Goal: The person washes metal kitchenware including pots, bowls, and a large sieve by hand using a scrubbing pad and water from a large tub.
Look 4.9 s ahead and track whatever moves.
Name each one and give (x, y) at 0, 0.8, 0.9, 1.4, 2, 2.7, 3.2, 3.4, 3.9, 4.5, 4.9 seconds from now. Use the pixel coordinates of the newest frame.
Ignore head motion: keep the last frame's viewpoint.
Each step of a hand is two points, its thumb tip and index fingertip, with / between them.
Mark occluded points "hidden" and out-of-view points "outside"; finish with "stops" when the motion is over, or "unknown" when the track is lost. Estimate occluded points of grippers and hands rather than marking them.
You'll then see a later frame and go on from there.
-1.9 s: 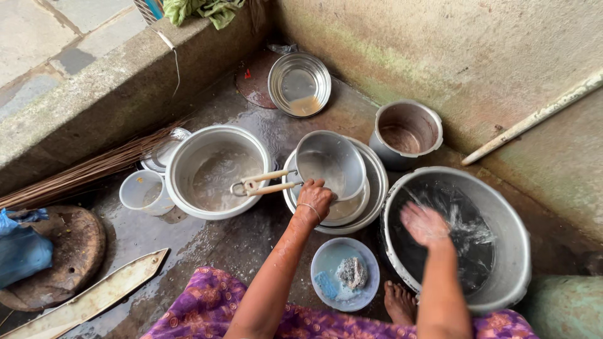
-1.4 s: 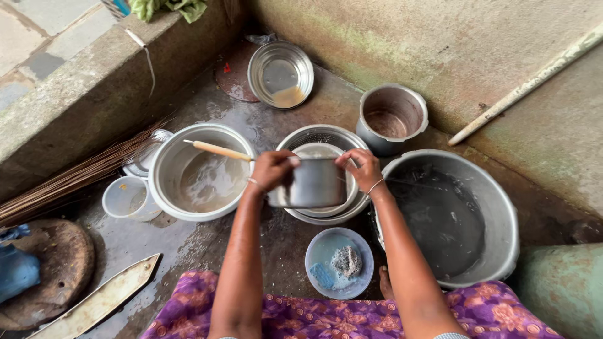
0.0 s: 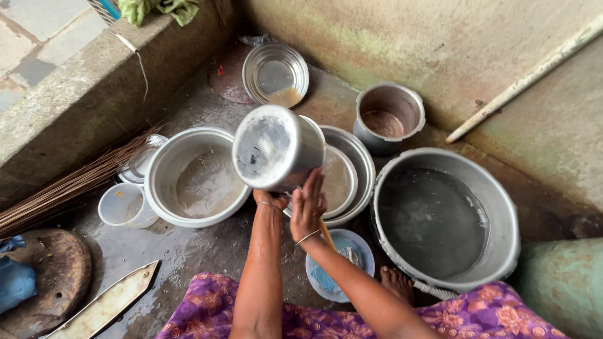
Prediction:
metal saucepan with wooden handle: (279, 148) (294, 166) (294, 168) (293, 175) (360, 147) (305, 181) (322, 190) (312, 189) (313, 199) (312, 198) (322, 180)
left hand: (260, 169)/(273, 160) (275, 172)/(284, 166) (275, 174)/(284, 168) (281, 176)/(286, 170) (339, 206)/(323, 143) (275, 164)/(272, 157) (296, 174)/(296, 160) (290, 171)/(290, 155) (302, 177)/(304, 163) (298, 170)/(299, 159) (293, 170)/(289, 161)
right hand: (299, 191)/(315, 169) (442, 192)/(427, 190) (431, 187)/(410, 185) (306, 192)/(298, 186) (396, 127)/(375, 122) (440, 195)/(430, 189) (368, 164)/(356, 159) (444, 181)/(435, 175) (333, 146)/(315, 139) (310, 153)/(311, 145) (445, 199)/(433, 200)

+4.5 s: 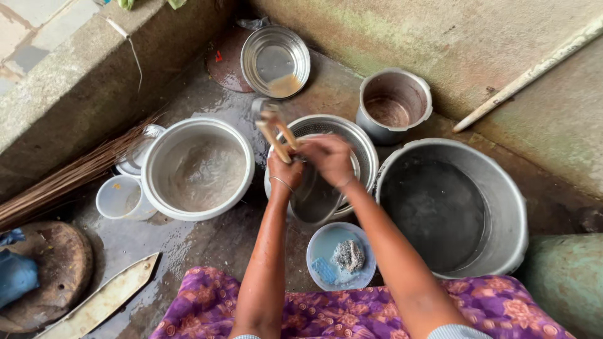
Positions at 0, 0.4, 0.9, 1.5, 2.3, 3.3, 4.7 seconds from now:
metal saucepan with wooden handle: (316, 186) (326, 169) (335, 181) (321, 174) (334, 177) (338, 175) outside
left hand: (302, 158)/(302, 147) (297, 158)/(292, 149) (308, 166)/(304, 157) (295, 162)/(290, 156) (304, 167)/(295, 161) (317, 162)/(312, 159) outside
right hand: (314, 141)/(315, 133) (449, 190)/(437, 191) (314, 171)/(313, 167) (316, 191)/(317, 186) (331, 177)/(320, 169) (306, 187)/(308, 184) unknown

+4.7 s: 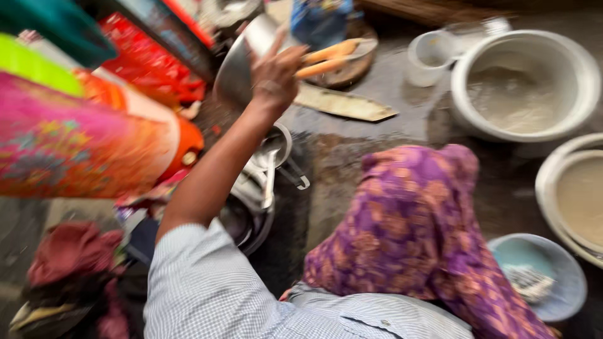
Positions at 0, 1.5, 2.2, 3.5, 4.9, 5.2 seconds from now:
metal saucepan with wooden handle: (251, 68) (171, 213) (179, 210) (168, 221) (250, 123) (247, 125)
left hand: (290, 67)/(305, 54) (225, 211)/(227, 204) (254, 220)/(250, 206) (243, 228)/(240, 228) (226, 156)/(214, 155) (228, 149)/(239, 149)

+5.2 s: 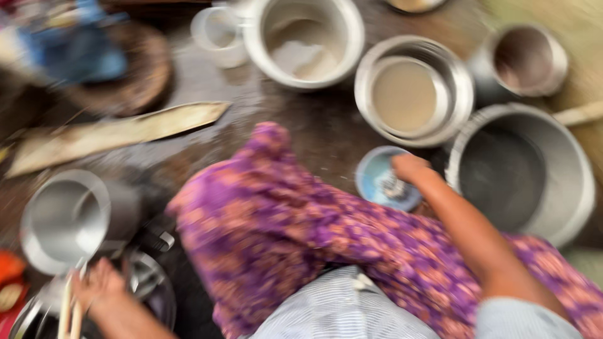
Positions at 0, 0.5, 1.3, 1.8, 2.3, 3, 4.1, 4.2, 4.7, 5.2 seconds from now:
metal saucepan with wooden handle: (75, 221) (82, 229) (99, 178) stops
shallow steel bowl: (407, 94) (407, 94) (407, 94) (389, 86) (393, 84) outside (380, 40) (393, 51) (398, 43) (384, 11)
small blue plastic bowl: (388, 179) (388, 179) (388, 179) (388, 179) (384, 160) (377, 148) (441, 12) (411, 62) (352, 187) (359, 186)
steel wool scrubbing pad: (393, 186) (400, 172) (391, 165) (381, 162) (371, 147) (365, 144) hidden hidden (338, 184) (349, 176)
left hand: (75, 260)/(91, 248) (89, 256)/(111, 247) (161, 69)/(167, 61) (369, 91)/(358, 73) (369, 71)/(361, 45) (404, 2)/outside (357, 49)/(356, 25) (353, 47)/(353, 22) (356, 38)/(354, 12) outside
right hand: (400, 171)/(398, 170) (393, 185)/(392, 177) (372, 180)/(376, 179) (369, 173)/(373, 161) (348, 192)/(354, 162) (354, 186)/(344, 159) (471, 52)/(453, 38) (432, 108)/(409, 101) (329, 210)/(330, 199) (344, 194)/(346, 193)

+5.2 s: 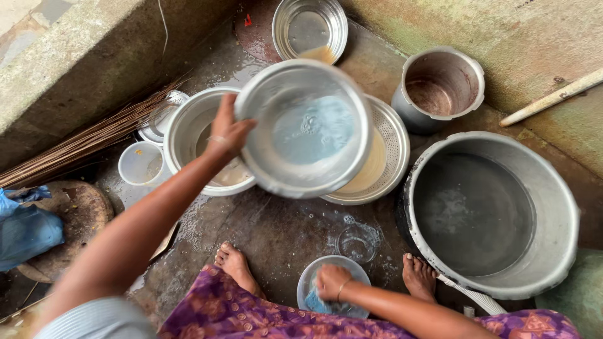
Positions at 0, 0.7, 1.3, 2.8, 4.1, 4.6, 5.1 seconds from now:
shallow steel bowl: (303, 128) (279, 236) (302, 214) (321, 210) (322, 211) stops
large perforated steel sieve: (358, 153) (333, 149) (340, 96) stops
steel wool scrubbing pad: (320, 285) (368, 223) (362, 185) (330, 212) (329, 227) (329, 212) (342, 220)
left hand: (254, 125)/(243, 102) (237, 242)/(230, 231) (268, 217)/(258, 208) (281, 226)/(272, 220) stops
right hand: (325, 289)/(327, 287) (364, 196)/(359, 209) (373, 163)/(368, 170) (319, 224)/(321, 208) (323, 234)/(326, 231) (323, 226)/(325, 223) (335, 231)/(339, 224)

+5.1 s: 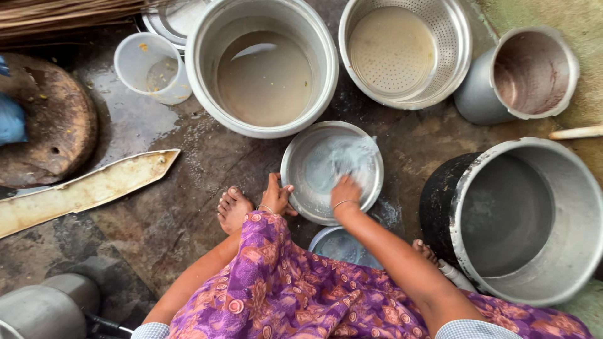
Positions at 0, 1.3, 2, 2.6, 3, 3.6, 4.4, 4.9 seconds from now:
shallow steel bowl: (332, 173) (338, 156) (344, 143) (338, 147) (334, 155) (330, 167) (331, 170) (338, 166)
steel wool scrubbing pad: (347, 182) (360, 177) (333, 185) (315, 190) (350, 192) (353, 157) (323, 210) (378, 141)
left hand: (292, 187)/(283, 177) (299, 186)/(288, 169) (304, 164)/(290, 155) (302, 170)/(282, 151) (294, 161)/(275, 142) (289, 171)/(273, 149) (291, 166)/(275, 155) (312, 143)/(313, 157)
right hand: (338, 192)/(343, 185) (346, 181)/(349, 170) (336, 195)/(331, 170) (326, 196)/(322, 175) (348, 207)/(344, 178) (336, 180)/(340, 157) (320, 218)/(321, 201) (361, 135)/(376, 124)

